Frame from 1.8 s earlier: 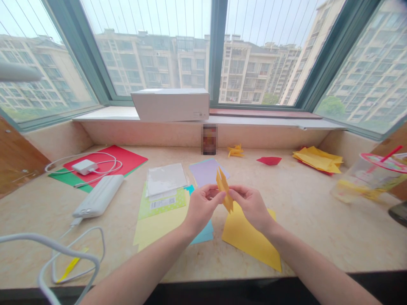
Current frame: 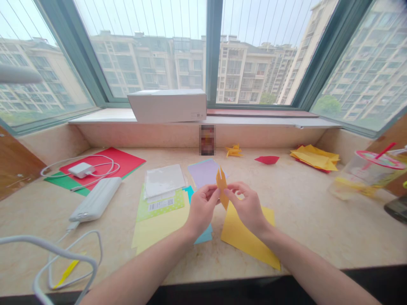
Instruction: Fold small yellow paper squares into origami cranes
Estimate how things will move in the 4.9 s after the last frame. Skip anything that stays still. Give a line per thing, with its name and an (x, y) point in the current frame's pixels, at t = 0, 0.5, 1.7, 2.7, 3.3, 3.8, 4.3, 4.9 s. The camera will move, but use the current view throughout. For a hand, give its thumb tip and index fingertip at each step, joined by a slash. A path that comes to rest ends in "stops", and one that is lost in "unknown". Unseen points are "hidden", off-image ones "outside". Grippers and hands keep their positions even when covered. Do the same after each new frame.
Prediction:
partly folded yellow origami paper: (223, 188) (224, 189) (223, 192) (211, 180) (214, 182) (211, 182) (224, 187) (225, 194)
left hand: (224, 189)/(224, 190) (225, 190)/(225, 189) (230, 195)/(231, 200) (217, 186)/(219, 194) (220, 188)/(219, 197) (217, 186)/(219, 194) (232, 199)/(232, 209) (224, 191)/(233, 206)
right hand: (225, 190)/(224, 190) (228, 188)/(233, 182) (220, 185)/(219, 194) (216, 157)/(219, 161) (217, 157)/(217, 158) (220, 170)/(216, 178) (226, 190)/(222, 198) (229, 193)/(226, 194)

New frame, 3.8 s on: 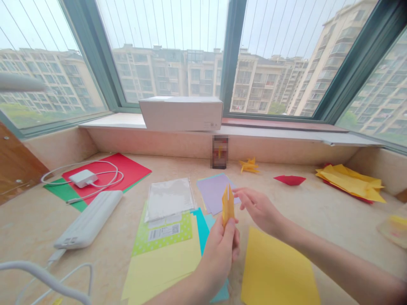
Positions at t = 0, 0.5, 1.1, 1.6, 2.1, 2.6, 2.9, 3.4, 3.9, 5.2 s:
partly folded yellow origami paper: (228, 208) (246, 220) (248, 231) (251, 235) (251, 239) (259, 247) (258, 247) (250, 238) (254, 240) (255, 240)
left hand: (236, 217)/(238, 226) (258, 239)/(257, 252) (250, 230)/(260, 251) (251, 233)/(251, 236) (250, 239)/(248, 221) (256, 251)/(260, 235) (256, 250)/(254, 237) (248, 230)/(251, 228) (254, 238)/(254, 234) (260, 241)/(255, 240)
right hand: (239, 193)/(233, 202) (251, 227)/(244, 236) (254, 230)/(248, 230) (256, 238)/(253, 235) (265, 260)/(247, 241) (273, 258)/(254, 245) (274, 258)/(254, 243) (261, 249)/(246, 236) (259, 240)/(254, 243) (257, 227)/(256, 229)

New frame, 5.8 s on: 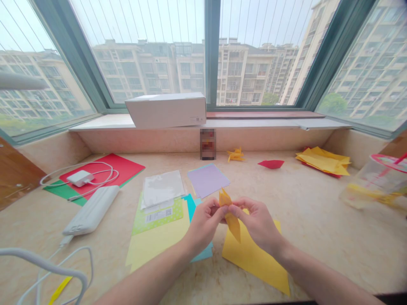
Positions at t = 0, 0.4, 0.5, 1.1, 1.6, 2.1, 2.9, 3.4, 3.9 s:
partly folded yellow origami paper: (230, 214) (230, 208) (227, 214) (228, 199) (226, 216) (229, 217) (225, 213) (230, 217) (233, 220)
left hand: (231, 206)/(228, 213) (216, 196)/(233, 214) (220, 198)/(234, 215) (230, 204)/(228, 208) (227, 203)/(228, 213) (229, 206)/(231, 212) (228, 206)/(228, 208) (232, 212)/(233, 215) (236, 221)/(239, 236)
right hand: (229, 207)/(227, 208) (241, 209)/(235, 211) (241, 212)/(232, 215) (229, 202)/(225, 196) (232, 211)/(224, 208) (236, 214)/(227, 215) (231, 208)/(229, 199) (234, 210)/(230, 203) (233, 213)/(232, 221)

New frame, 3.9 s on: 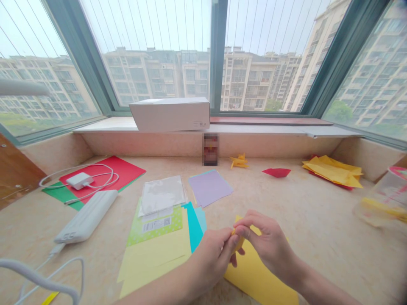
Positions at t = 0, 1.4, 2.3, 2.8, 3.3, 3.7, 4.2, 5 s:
partly folded yellow origami paper: (237, 235) (227, 215) (230, 209) (230, 210) (230, 209) (229, 208) (229, 208) (231, 211)
left hand: (240, 236)/(243, 254) (228, 217)/(227, 223) (233, 220)/(232, 223) (234, 220)/(233, 224) (232, 218)/(234, 224) (232, 217)/(232, 228) (232, 218)/(233, 227) (232, 222)/(233, 215)
right hand: (237, 227)/(235, 236) (232, 219)/(229, 225) (233, 217)/(234, 206) (237, 218)/(233, 207) (237, 217)/(235, 201) (239, 220)/(232, 204) (236, 220)/(235, 211) (236, 221)/(234, 222)

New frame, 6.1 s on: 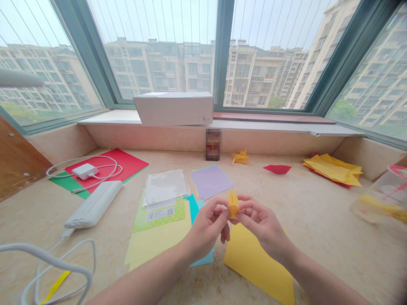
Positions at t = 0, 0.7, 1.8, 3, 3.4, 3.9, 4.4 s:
partly folded yellow origami paper: (233, 206) (234, 205) (234, 208) (238, 214) (237, 215) (234, 212) (234, 212)
left hand: (233, 211)/(233, 211) (232, 209)/(235, 215) (233, 213)/(236, 216) (235, 219)/(240, 208) (233, 213)/(234, 213) (235, 210)/(233, 215) (233, 207)/(228, 201)

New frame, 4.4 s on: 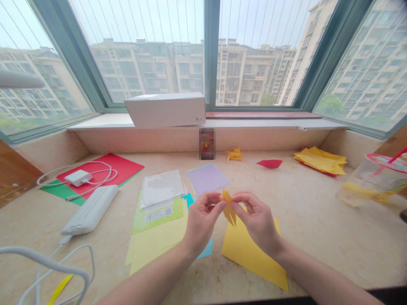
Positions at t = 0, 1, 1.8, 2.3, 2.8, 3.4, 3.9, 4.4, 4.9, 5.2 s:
partly folded yellow origami paper: (228, 207) (229, 208) (234, 213) (228, 201) (227, 208) (227, 211) stops
left hand: (227, 201)/(222, 197) (228, 203)/(229, 203) (230, 206)/(234, 215) (225, 205)/(228, 209) (230, 207)/(233, 211) (232, 208)/(232, 215) (235, 212)/(228, 224) (234, 211)/(231, 223) (230, 204)/(232, 212) (233, 207)/(235, 209)
right hand: (233, 204)/(232, 202) (232, 201)/(229, 207) (234, 201)/(240, 216) (235, 197)/(234, 215) (234, 199)/(229, 196) (238, 200)/(236, 196) (237, 208)/(238, 206) (237, 207)/(235, 206) (236, 204)/(236, 203) (236, 202)/(236, 200)

